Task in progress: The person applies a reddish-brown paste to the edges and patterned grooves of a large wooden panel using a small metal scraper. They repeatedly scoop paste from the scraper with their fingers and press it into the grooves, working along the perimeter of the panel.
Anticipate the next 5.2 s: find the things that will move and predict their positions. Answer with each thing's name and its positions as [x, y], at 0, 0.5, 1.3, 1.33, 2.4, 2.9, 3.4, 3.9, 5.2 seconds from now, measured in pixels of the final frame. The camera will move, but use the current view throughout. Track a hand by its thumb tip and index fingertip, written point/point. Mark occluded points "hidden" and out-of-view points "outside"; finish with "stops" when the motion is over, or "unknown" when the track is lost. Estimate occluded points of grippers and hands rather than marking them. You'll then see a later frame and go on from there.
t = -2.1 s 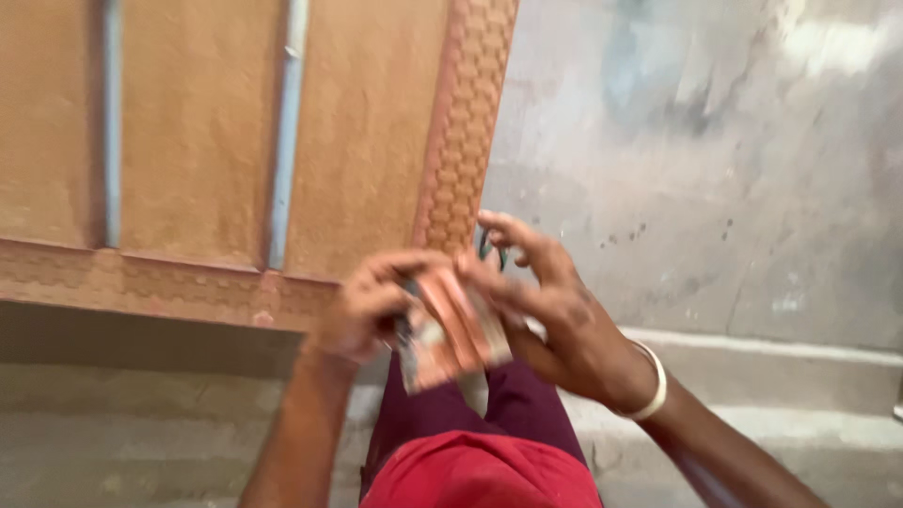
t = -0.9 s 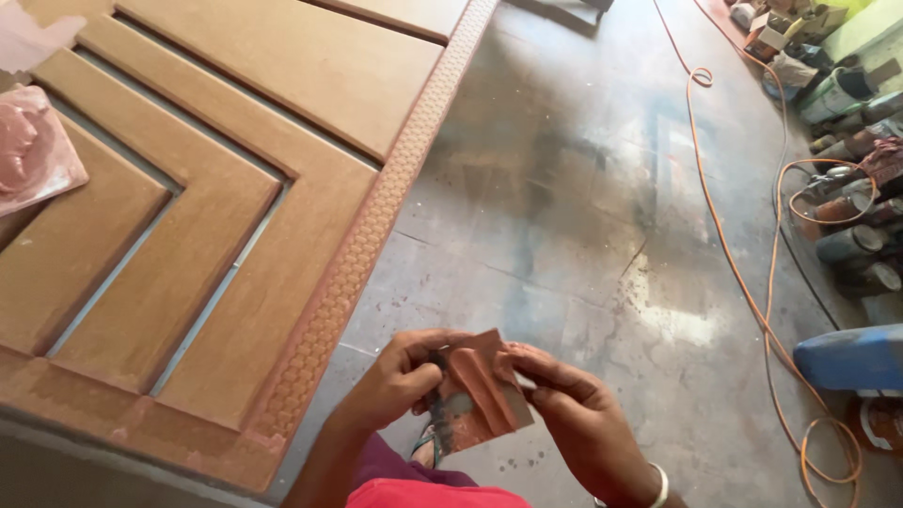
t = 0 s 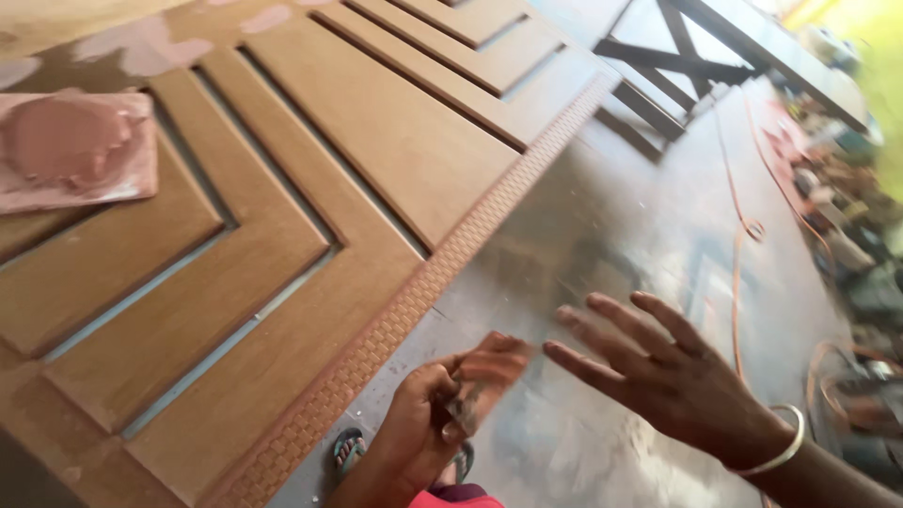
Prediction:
small metal scraper with reddish-brown paste: [487, 381] [471, 412] outside outside [392, 412] [448, 341] [493, 331] [510, 301] [487, 198]
left hand: [453, 385]/[497, 348] [445, 415]/[463, 371] outside outside [380, 435]/[367, 405] [431, 361]/[428, 333] [467, 333]/[472, 311] [491, 301]/[500, 284] [470, 193]/[477, 186]
right hand: [608, 364]/[551, 342] [522, 368]/[482, 363] [274, 487]/[227, 495] [268, 488]/[220, 497] [425, 308]/[383, 313] [464, 267]/[426, 264] [524, 310]/[485, 292] [531, 280]/[499, 279] [517, 177]/[514, 164]

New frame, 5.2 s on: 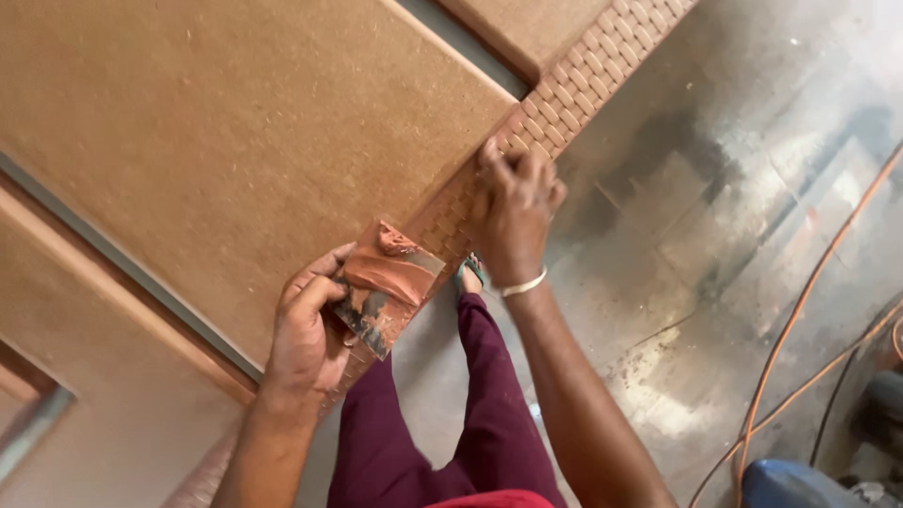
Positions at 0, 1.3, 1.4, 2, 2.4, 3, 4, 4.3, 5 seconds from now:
small metal scraper with reddish-brown paste: [387, 286] [275, 291] [274, 290] [267, 305] [219, 339] [175, 400] [211, 446] outside [516, 438]
left hand: [341, 283]/[371, 244] [226, 284]/[265, 245] [223, 288]/[264, 246] [218, 302]/[258, 264] [162, 363]/[194, 313] [130, 447]/[151, 387] [160, 454]/[189, 408] [235, 504]/[281, 473] [459, 424]/[491, 379]
right hand: [491, 178]/[488, 144] [379, 326]/[362, 288] [426, 283]/[408, 249] [395, 321]/[380, 287] [309, 406]/[306, 356] [301, 417]/[284, 385] [288, 447]/[261, 402] outside [582, 389]/[516, 390]

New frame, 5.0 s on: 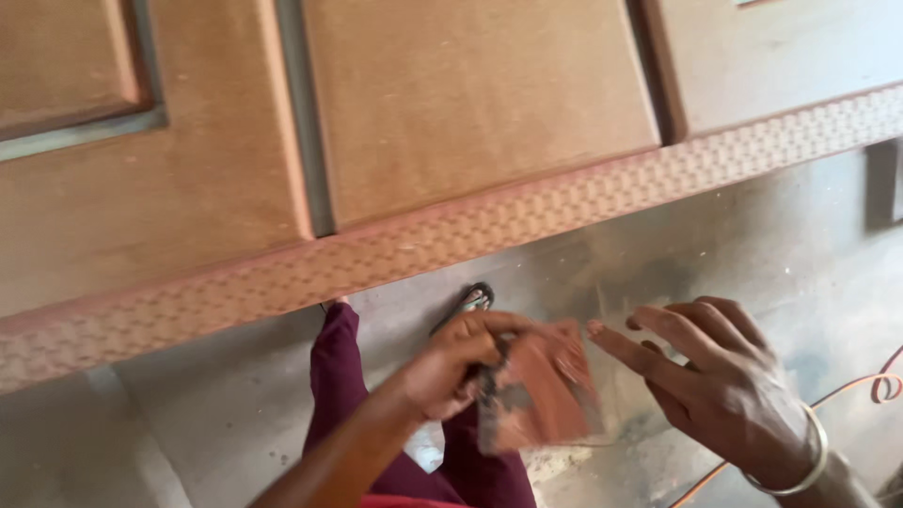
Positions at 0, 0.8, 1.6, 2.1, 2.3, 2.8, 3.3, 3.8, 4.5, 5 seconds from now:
small metal scraper with reddish-brown paste: [539, 388] [488, 375] [446, 318] [614, 283] [663, 274] [800, 263] [847, 217] outside outside outside
left hand: [494, 351]/[539, 329] [444, 364]/[471, 317] [396, 320]/[424, 276] [572, 293]/[585, 253] [621, 281]/[638, 243] [756, 240]/[785, 215] [828, 180]/[840, 178] outside outside outside
right hand: [646, 357]/[601, 323] [575, 308]/[526, 269] [545, 228]/[489, 191] [681, 185]/[643, 144] [704, 179]/[678, 136] [895, 271]/[866, 231] outside outside outside outside

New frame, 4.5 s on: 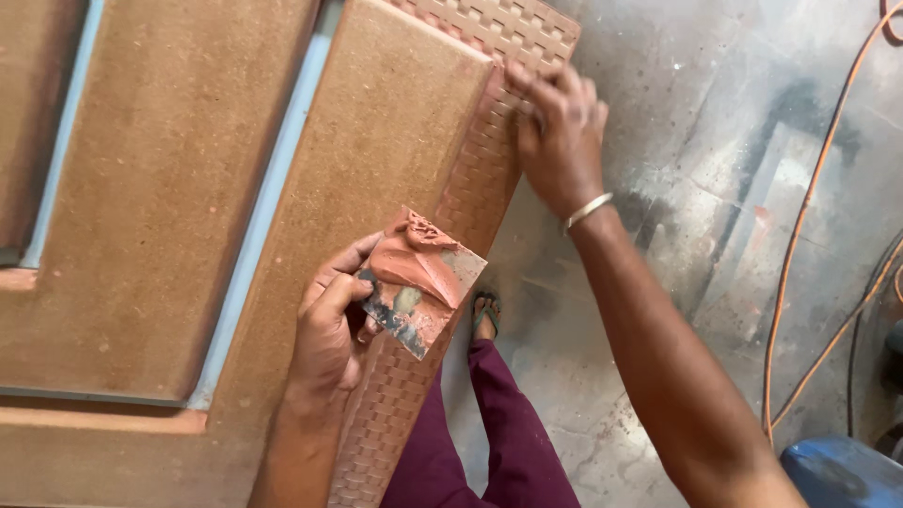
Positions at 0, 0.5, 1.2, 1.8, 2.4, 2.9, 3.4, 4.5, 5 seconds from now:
small metal scraper with reddish-brown paste: [419, 281] [414, 292] [451, 402] [423, 336] [369, 337] [375, 339] [375, 320] outside outside
left hand: [366, 280]/[395, 229] [363, 295]/[389, 249] [397, 372]/[451, 330] [374, 324]/[412, 290] [321, 341]/[352, 287] [327, 346]/[354, 296] [323, 333]/[350, 279] outside outside/[438, 483]
right hand: [521, 108]/[504, 83] [532, 102]/[503, 78] [518, 396]/[465, 380] [506, 421]/[452, 433] [445, 267]/[426, 238] [522, 115]/[496, 86] [468, 269]/[451, 237] outside outside

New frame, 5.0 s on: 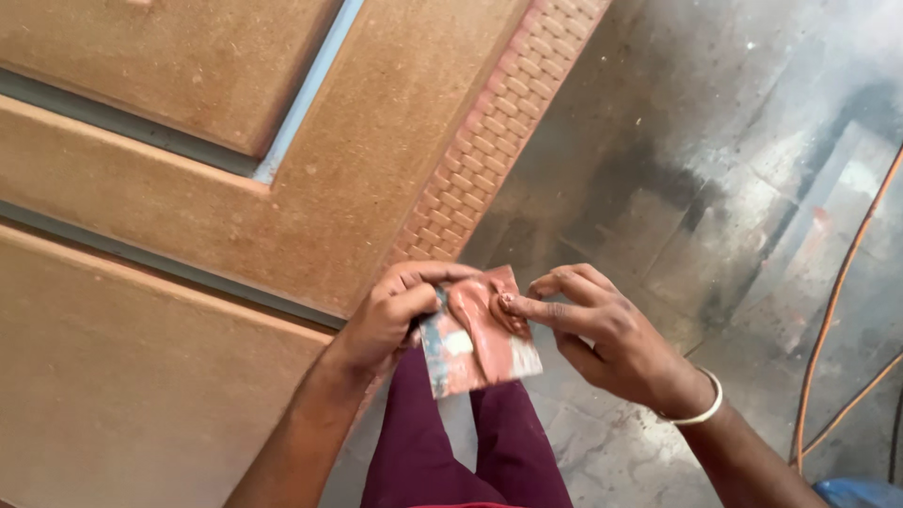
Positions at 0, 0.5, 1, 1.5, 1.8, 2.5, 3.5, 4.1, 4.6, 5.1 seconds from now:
small metal scraper with reddish-brown paste: [478, 332] [372, 239] [355, 242] [322, 258] [312, 274] [306, 288] [270, 346] [491, 462] [640, 438] [614, 403]
left hand: [434, 303]/[479, 283] [324, 236]/[351, 199] [305, 233]/[339, 190] [288, 256]/[319, 216] [274, 272]/[307, 228] [261, 298]/[289, 254] [230, 362]/[259, 314] [443, 435]/[492, 393] [572, 447]/[604, 393] [543, 372]/[589, 336]
right hand: [562, 331]/[508, 303] [493, 150]/[478, 119] [504, 144]/[499, 120] [395, 290]/[376, 266] [448, 209]/[435, 197] [389, 337]/[356, 293] [376, 333]/[350, 301] [599, 432]/[505, 457] [797, 409]/[718, 439] [713, 397]/[633, 402]

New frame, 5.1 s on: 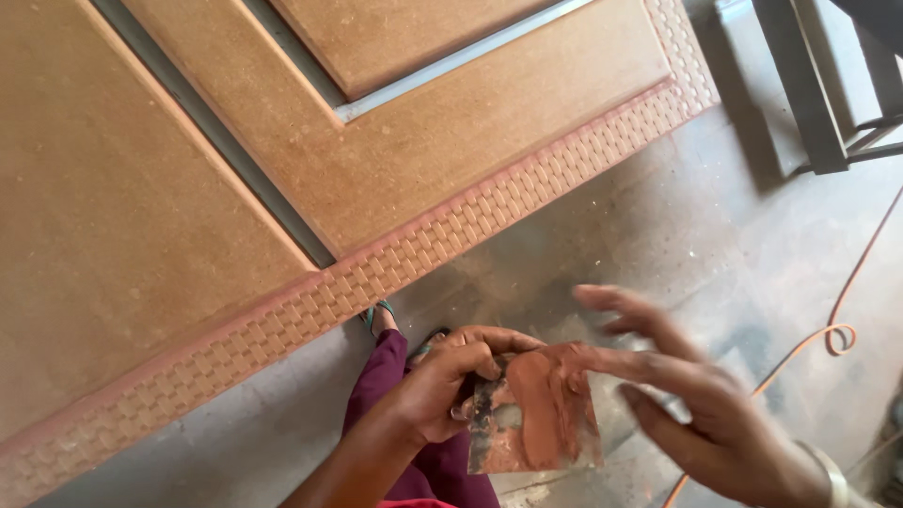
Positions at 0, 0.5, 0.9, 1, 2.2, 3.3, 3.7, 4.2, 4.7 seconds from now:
small metal scraper with reddish-brown paste: [533, 409] [453, 345] [417, 338] [408, 349] [568, 285] [778, 178] [732, 173] [683, 169] [682, 176]
left hand: [490, 364]/[536, 352] [415, 316]/[458, 289] [392, 334]/[409, 293] [364, 357]/[370, 316] [526, 292]/[531, 257] [741, 168]/[760, 149] [696, 163]/[703, 149] [649, 178]/[650, 155] [648, 185]/[650, 164]
right hand: [622, 398]/[584, 358] [493, 335]/[440, 291] [479, 311]/[419, 300] [477, 281]/[422, 270] [615, 158]/[573, 130] [844, 151]/[810, 124] [798, 132]/[773, 144] [706, 95]/[681, 82] [705, 95]/[681, 94]

